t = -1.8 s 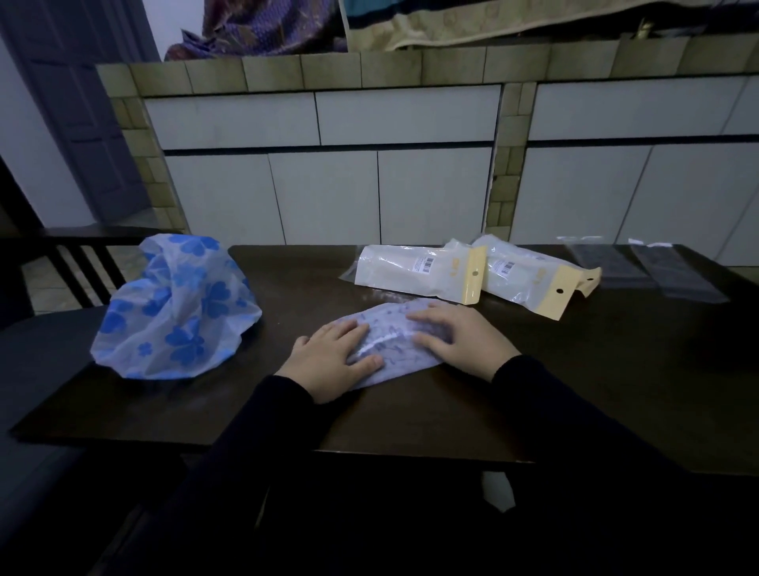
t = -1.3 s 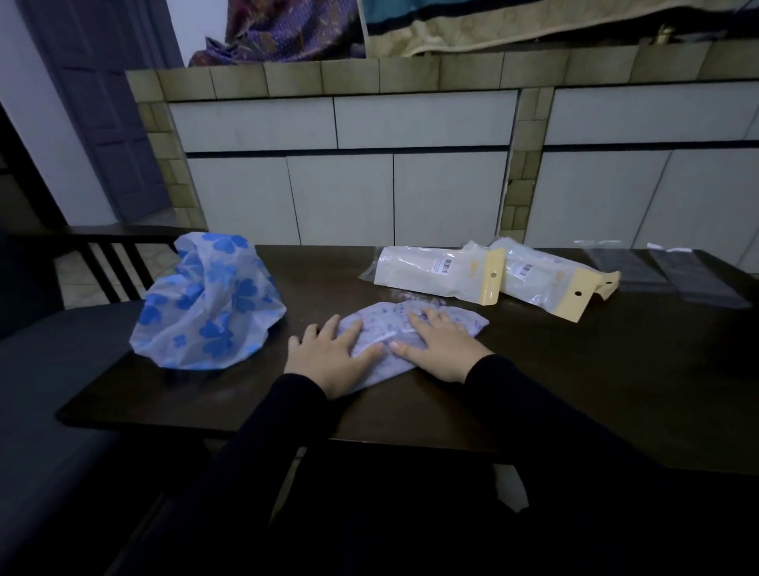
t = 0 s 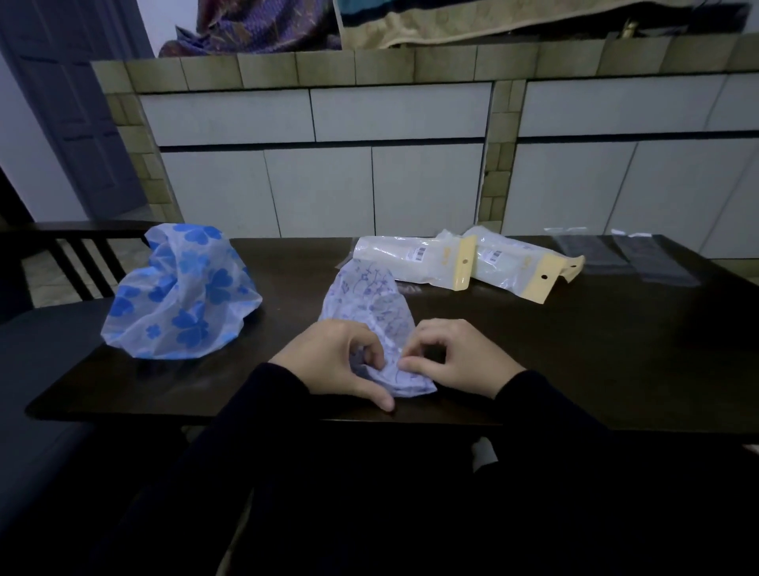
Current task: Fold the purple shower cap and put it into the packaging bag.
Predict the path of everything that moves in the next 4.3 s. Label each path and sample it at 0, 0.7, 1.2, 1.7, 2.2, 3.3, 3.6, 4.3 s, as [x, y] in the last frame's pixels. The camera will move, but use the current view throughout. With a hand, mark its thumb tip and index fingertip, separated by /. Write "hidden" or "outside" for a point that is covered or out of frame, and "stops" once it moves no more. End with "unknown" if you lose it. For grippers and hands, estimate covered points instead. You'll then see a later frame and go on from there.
purple patterned shower cap: [370, 323] [369, 319] [369, 320] [361, 318] [360, 308] [358, 306] [357, 306] [353, 300]
left hand: [393, 402]/[380, 368] [397, 361]/[385, 368] [390, 362]/[376, 373] [379, 361]/[389, 364] [382, 371]/[381, 356] [355, 329]/[360, 332] [352, 338]/[357, 336] [356, 339]/[351, 332]
right hand: [397, 368]/[401, 366] [409, 346]/[419, 357] [411, 344]/[420, 358] [410, 354]/[408, 355] [396, 348]/[400, 350] [393, 323]/[401, 335] [391, 330]/[393, 322] [379, 326]/[396, 333]

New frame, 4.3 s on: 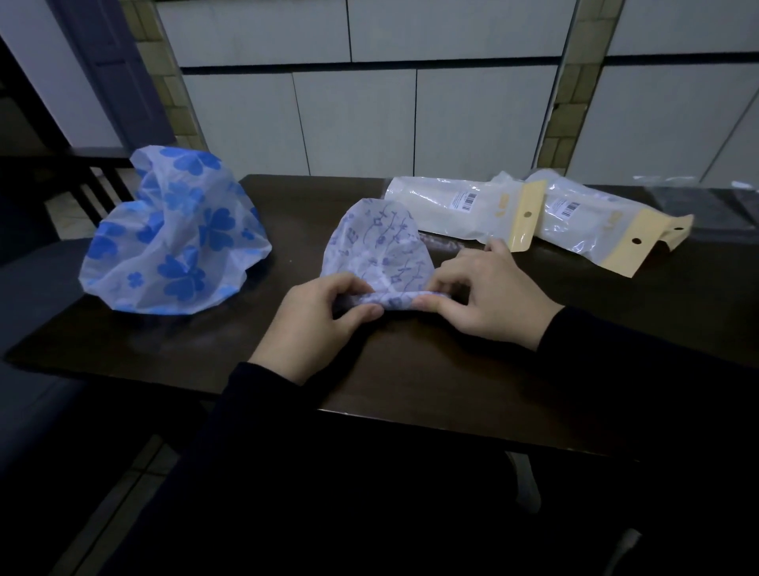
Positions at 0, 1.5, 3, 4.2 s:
purple patterned shower cap: [378, 257] [398, 247] [403, 239] [418, 245]
left hand: [378, 307]/[373, 297] [397, 287]/[397, 282] [386, 275]/[378, 274] [395, 276]/[391, 269]
right hand: [409, 294]/[430, 302] [424, 272]/[440, 284] [425, 262]/[424, 264] [432, 264]/[431, 249]

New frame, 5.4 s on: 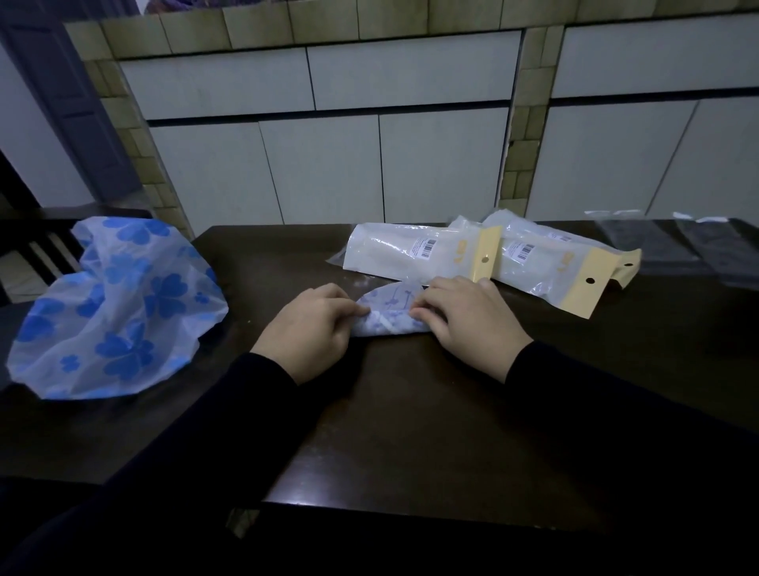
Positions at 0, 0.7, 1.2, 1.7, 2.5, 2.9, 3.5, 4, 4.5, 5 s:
purple patterned shower cap: [390, 311] [390, 309] [387, 307] [401, 314] [406, 315] [403, 331] [495, 309] [637, 266] [634, 270] [629, 266]
left hand: [361, 312]/[369, 304] [368, 300]/[362, 309] [357, 301]/[366, 289] [385, 298]/[390, 294] [396, 312]/[388, 308] [399, 320]/[397, 319] [498, 312]/[489, 308] [633, 277]/[627, 257] [637, 277]/[626, 262] [637, 267]/[620, 255]
right hand: [411, 303]/[410, 303] [406, 297]/[425, 311] [405, 293]/[424, 300] [413, 292]/[420, 291] [419, 299]/[414, 288] [412, 328]/[402, 308] [553, 270]/[548, 260] [655, 265]/[654, 257] [683, 255]/[671, 258] [672, 259]/[662, 259]

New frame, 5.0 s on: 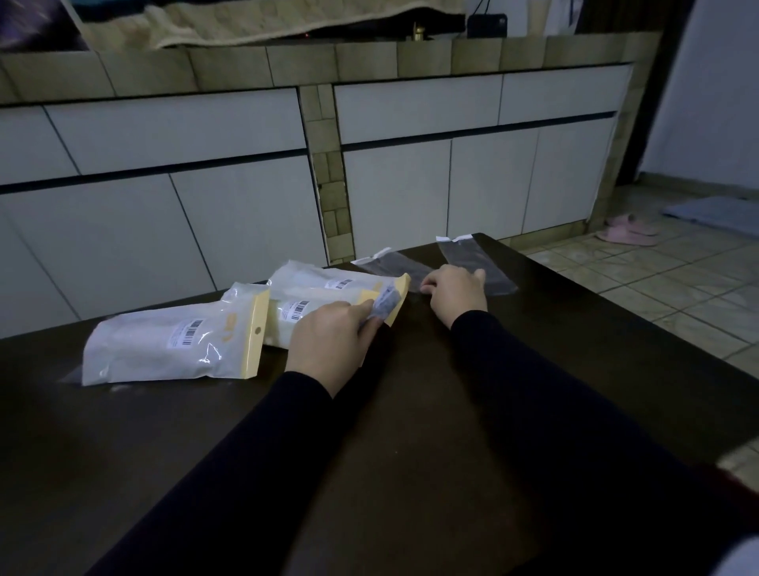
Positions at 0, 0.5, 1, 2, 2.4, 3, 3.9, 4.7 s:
purple patterned shower cap: [381, 306] [374, 304] [350, 327] [365, 357] [368, 376] [358, 367] [361, 366] [361, 361]
clear plastic packaging bag: [401, 268] [412, 268] [405, 273] [463, 327] [481, 334] [454, 328] [463, 333] [457, 336]
left hand: [383, 308]/[376, 297] [370, 301]/[364, 278] [351, 305]/[349, 278] [373, 317]/[367, 298] [391, 342]/[391, 331] [381, 337]/[390, 327] [381, 337]/[391, 327] [373, 333]/[391, 327]
right hand: [429, 283]/[424, 284] [437, 274]/[435, 270] [402, 280]/[407, 251] [422, 353]/[399, 335] [426, 338]/[416, 331] [423, 330]/[405, 323] [431, 334]/[427, 332] [427, 326]/[421, 324]

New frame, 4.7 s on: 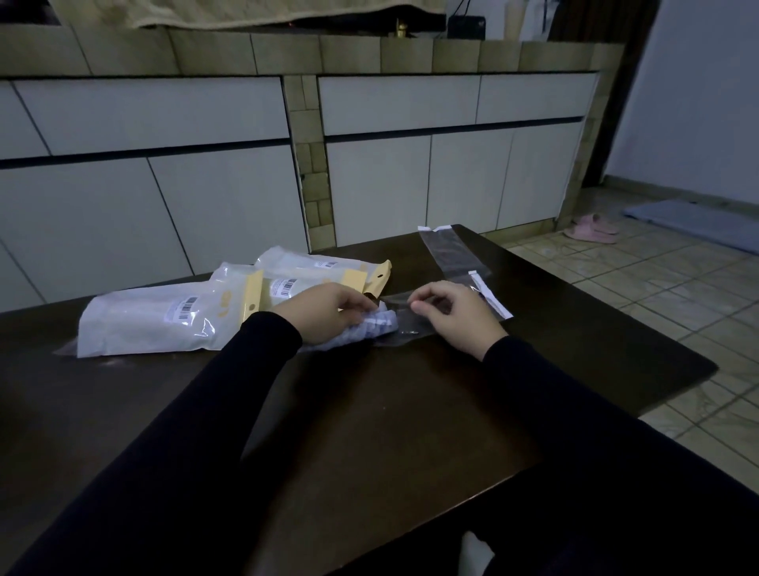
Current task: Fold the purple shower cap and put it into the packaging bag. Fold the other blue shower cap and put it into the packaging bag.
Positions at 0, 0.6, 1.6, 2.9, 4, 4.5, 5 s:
purple patterned shower cap: [353, 330] [380, 333] [414, 318] [452, 297] stops
clear plastic packaging bag: [439, 309] [434, 315] [434, 315] [452, 297] stops
blue clover-print shower cap: hidden hidden hidden outside outside [38, 392] [59, 412]
left hand: [363, 309]/[378, 305] [361, 332]/[362, 323] [374, 311]/[373, 304] [315, 341]/[317, 327] outside outside [19, 297]/[17, 308]
right hand: [412, 303]/[406, 300] [414, 301]/[408, 300] [422, 317]/[409, 301] [337, 329]/[323, 311] [26, 340]/[30, 369] [134, 255]/[123, 302] [144, 292]/[98, 239]

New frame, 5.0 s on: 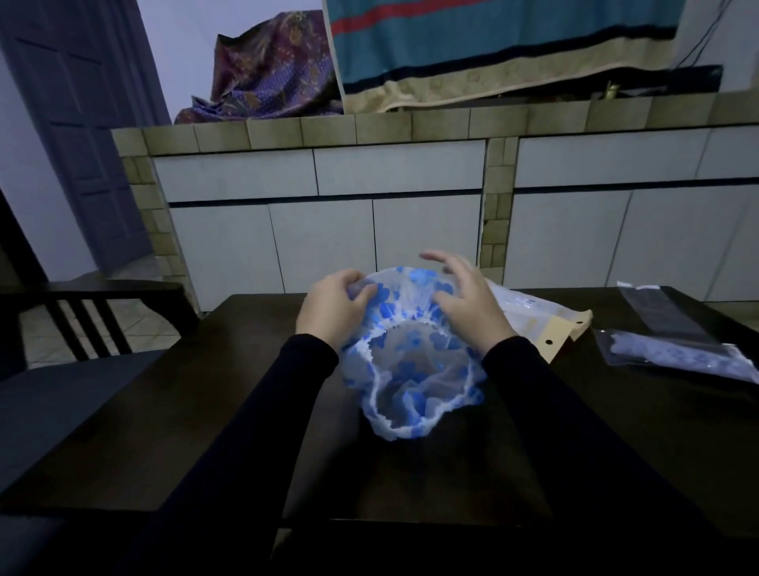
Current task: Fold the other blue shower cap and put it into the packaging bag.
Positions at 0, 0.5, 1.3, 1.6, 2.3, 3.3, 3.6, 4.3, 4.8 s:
blue clover-print shower cap: [409, 352] [414, 359] [434, 369] [435, 386] [418, 407] [401, 399] [400, 412] [395, 419] [402, 413]
left hand: [373, 284]/[367, 290] [386, 320]/[375, 328] [388, 309]/[397, 318] [401, 322]/[411, 330] [408, 328]/[379, 320] [357, 331]/[347, 347] [370, 348]/[360, 349] [337, 330]/[346, 317] [398, 329]/[388, 339]
right hand: [435, 294]/[418, 257] [454, 287]/[457, 312] [445, 287]/[444, 306] [467, 302]/[457, 314] [414, 321]/[422, 326] [453, 327]/[452, 331] [399, 320]/[401, 319] [418, 335]/[423, 343] [426, 330]/[426, 338]

